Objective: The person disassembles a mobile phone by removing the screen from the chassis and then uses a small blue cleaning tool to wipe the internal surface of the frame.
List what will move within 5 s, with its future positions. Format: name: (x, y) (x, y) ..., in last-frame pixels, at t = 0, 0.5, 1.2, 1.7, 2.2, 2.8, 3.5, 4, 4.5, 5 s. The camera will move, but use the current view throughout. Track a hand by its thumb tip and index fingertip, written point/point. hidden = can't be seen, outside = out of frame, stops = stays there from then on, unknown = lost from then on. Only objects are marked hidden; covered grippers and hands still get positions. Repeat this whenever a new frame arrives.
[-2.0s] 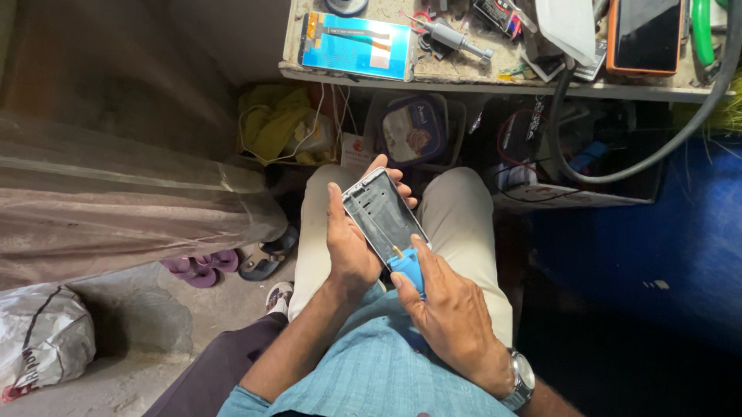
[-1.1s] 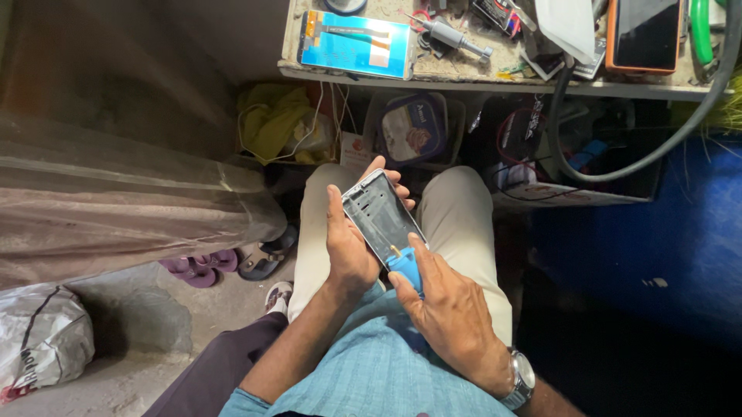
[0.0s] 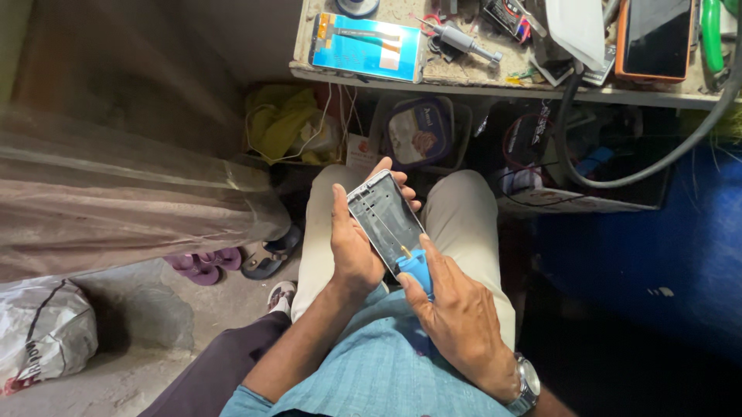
blue needle-tipped cleaning tool: (417, 272) (415, 272) (416, 272) (414, 271) (411, 274) (422, 267) (424, 264) (423, 264) (432, 261) (425, 265)
right hand: (402, 281)/(424, 236) (401, 280)/(423, 234) (401, 280)/(424, 236) (401, 281)/(424, 236) (396, 283)/(419, 238) (407, 273)/(430, 231) (410, 269)/(434, 229) (410, 269)/(433, 229) (416, 267)/(443, 226) (412, 270)/(435, 229)

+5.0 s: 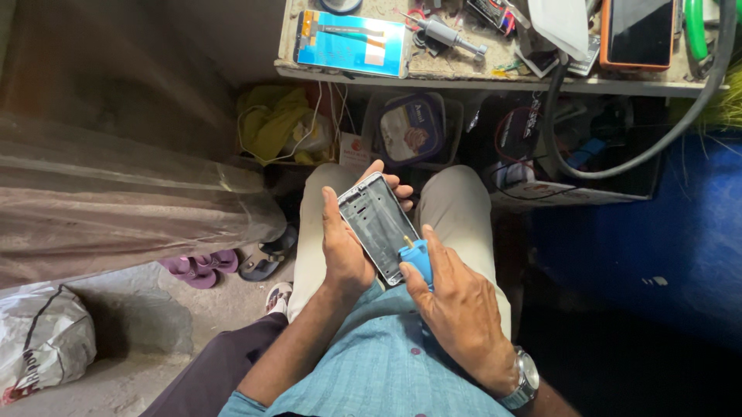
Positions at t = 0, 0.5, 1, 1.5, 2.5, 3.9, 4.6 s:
blue needle-tipped cleaning tool: (419, 263) (416, 264) (416, 266) (415, 267) (412, 269) (411, 270) (405, 271)
right hand: (405, 269)/(427, 226) (402, 272)/(425, 230) (401, 274)/(424, 230) (401, 275)/(423, 230) (397, 278)/(419, 233) (395, 282)/(418, 234) (392, 282)/(413, 234)

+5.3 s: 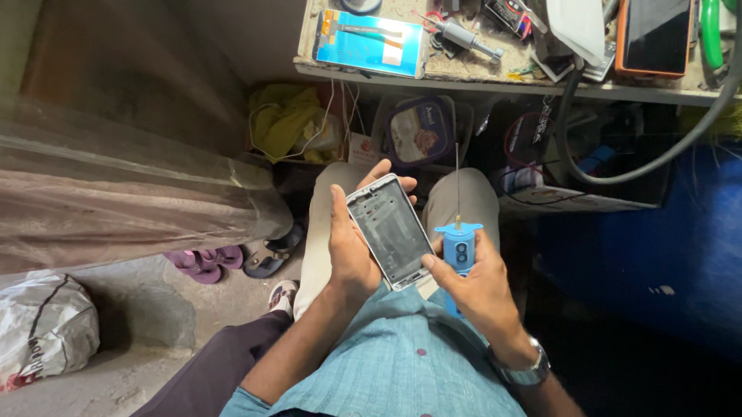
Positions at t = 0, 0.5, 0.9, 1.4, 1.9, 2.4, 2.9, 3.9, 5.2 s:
white phone chassis: (392, 232) (398, 236) (403, 242) (402, 242) (407, 247) (405, 253) (398, 266) stops
blue needle-tipped cleaning tool: (458, 255) (456, 259) (468, 257) (464, 261) (469, 262) (461, 267) (452, 272) (467, 268) (460, 271)
left hand: (331, 185)/(387, 161) (365, 197)/(371, 197) (360, 210)/(377, 202) (363, 209)/(381, 205) (354, 199)/(368, 189) (392, 208)/(398, 210) (391, 213)/(405, 212) (383, 225)/(400, 219) (372, 236)/(393, 224)
right hand: (427, 261)/(440, 244) (428, 270)/(435, 242) (441, 266)/(448, 238) (437, 270)/(444, 241) (445, 271)/(447, 239) (434, 280)/(436, 249) (429, 290)/(424, 261) (441, 285)/(439, 259) (437, 287)/(434, 265)

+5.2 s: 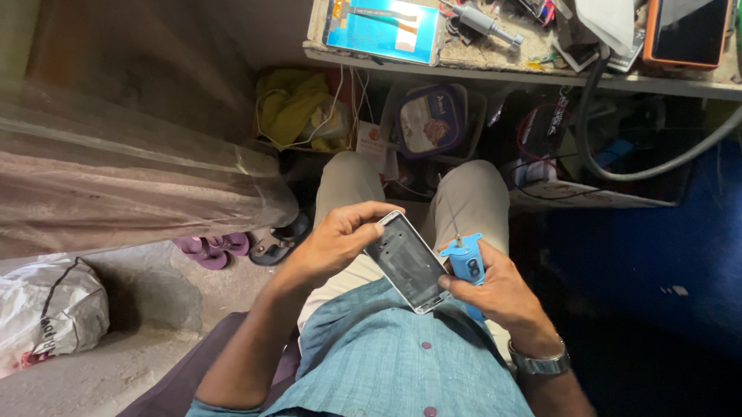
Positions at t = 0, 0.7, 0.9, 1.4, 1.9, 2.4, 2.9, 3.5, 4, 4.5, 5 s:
white phone chassis: (409, 262) (408, 259) (408, 259) (410, 259) (408, 259) (410, 259) (411, 259) (410, 260) (409, 269) (411, 213) (410, 210)
blue needle-tipped cleaning tool: (467, 266) (462, 264) (463, 264) (464, 264) (462, 264) (467, 266) (468, 266) (467, 267) (469, 270) (498, 259) (492, 259)
left hand: (379, 228)/(401, 216) (382, 221)/(398, 220) (385, 219)/(398, 221) (383, 220)/(402, 218) (385, 218)/(401, 219) (384, 221)/(407, 215) (383, 222)/(407, 211) (387, 218)/(407, 213) (393, 222)/(410, 213) (380, 209)/(384, 187) (379, 210)/(384, 189)
right hand: (443, 282)/(441, 259) (439, 282)/(440, 262) (438, 282)/(440, 262) (439, 281)/(439, 259) (438, 282)/(440, 261) (443, 281)/(445, 260) (442, 281)/(443, 258) (442, 283)/(441, 259) (446, 284)/(442, 259) (489, 250)/(491, 219) (480, 256)/(483, 262)

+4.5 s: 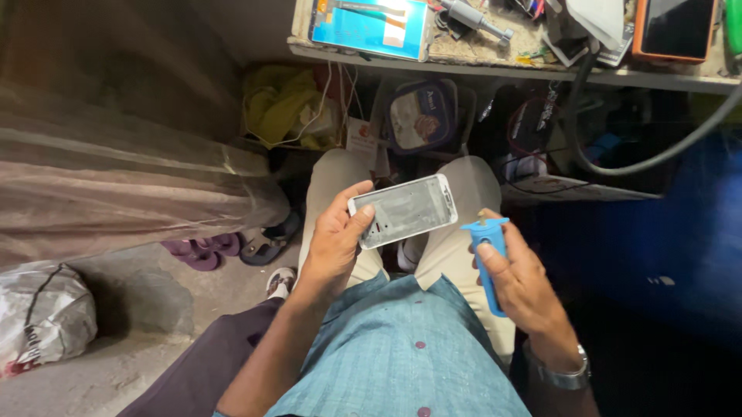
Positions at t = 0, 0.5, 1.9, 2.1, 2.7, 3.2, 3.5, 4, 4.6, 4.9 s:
white phone chassis: (402, 211) (401, 208) (399, 205) (405, 204) (412, 201) (420, 253) (413, 236) (409, 232) stops
blue needle-tipped cleaning tool: (490, 255) (484, 255) (437, 262) (428, 270) (491, 247) (473, 236) (477, 258) (452, 262) (445, 263) (443, 263)
left hand: (370, 208)/(374, 185) (370, 210)/(374, 187) (371, 213)/(377, 189) (376, 214)/(380, 189) (381, 222)/(383, 197) (425, 220)/(432, 204) (404, 204)/(412, 191) (399, 206)/(402, 192) stops
right hand: (481, 246)/(482, 215) (472, 253)/(476, 259) (423, 264)/(437, 258) (412, 272)/(428, 266) (463, 242)/(472, 227) (443, 235)/(448, 215) (469, 244)/(459, 246) (441, 259)/(453, 263) (430, 265)/(446, 253) (429, 264)/(444, 251)

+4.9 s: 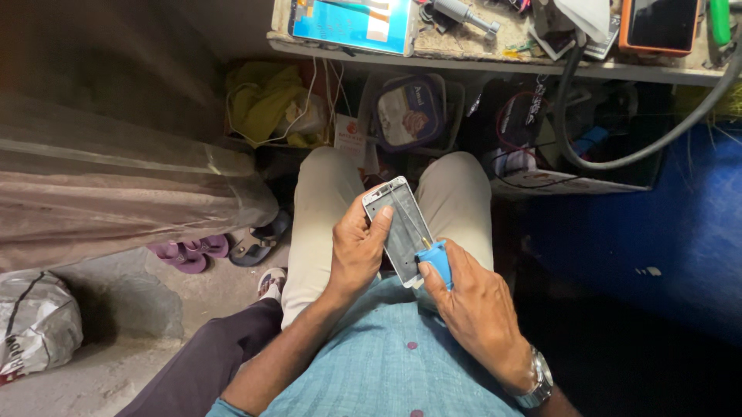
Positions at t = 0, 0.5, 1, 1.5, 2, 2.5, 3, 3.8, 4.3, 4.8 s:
right hand: (423, 266)/(438, 252) (420, 269)/(437, 244) (425, 266)/(443, 245) (420, 270)/(441, 241) (422, 269)/(441, 239) (416, 273)/(440, 241) (416, 277)/(435, 245) (417, 273)/(439, 240) (412, 281)/(433, 244) (415, 280)/(436, 245)

